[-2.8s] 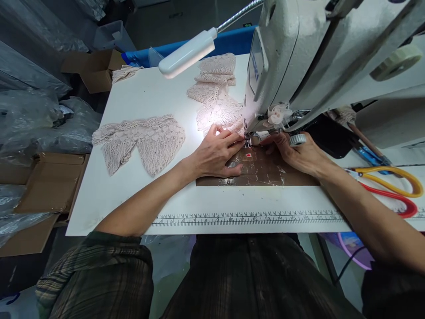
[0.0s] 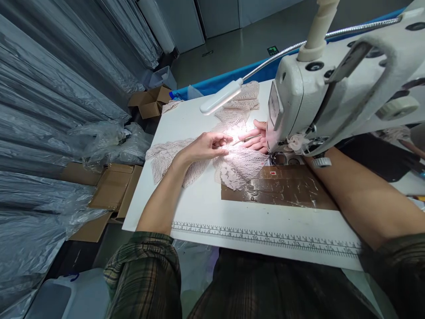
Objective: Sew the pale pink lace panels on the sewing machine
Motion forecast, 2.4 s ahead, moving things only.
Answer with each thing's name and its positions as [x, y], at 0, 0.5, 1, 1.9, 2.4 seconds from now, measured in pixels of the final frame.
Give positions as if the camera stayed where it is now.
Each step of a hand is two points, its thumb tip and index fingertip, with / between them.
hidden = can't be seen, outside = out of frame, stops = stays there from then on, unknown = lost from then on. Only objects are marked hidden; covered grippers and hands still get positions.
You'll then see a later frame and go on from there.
left hand: [229, 155]/[233, 143] [228, 156]/[231, 147] [221, 164]/[221, 170] [220, 170]/[216, 176] [221, 168]/[219, 173]

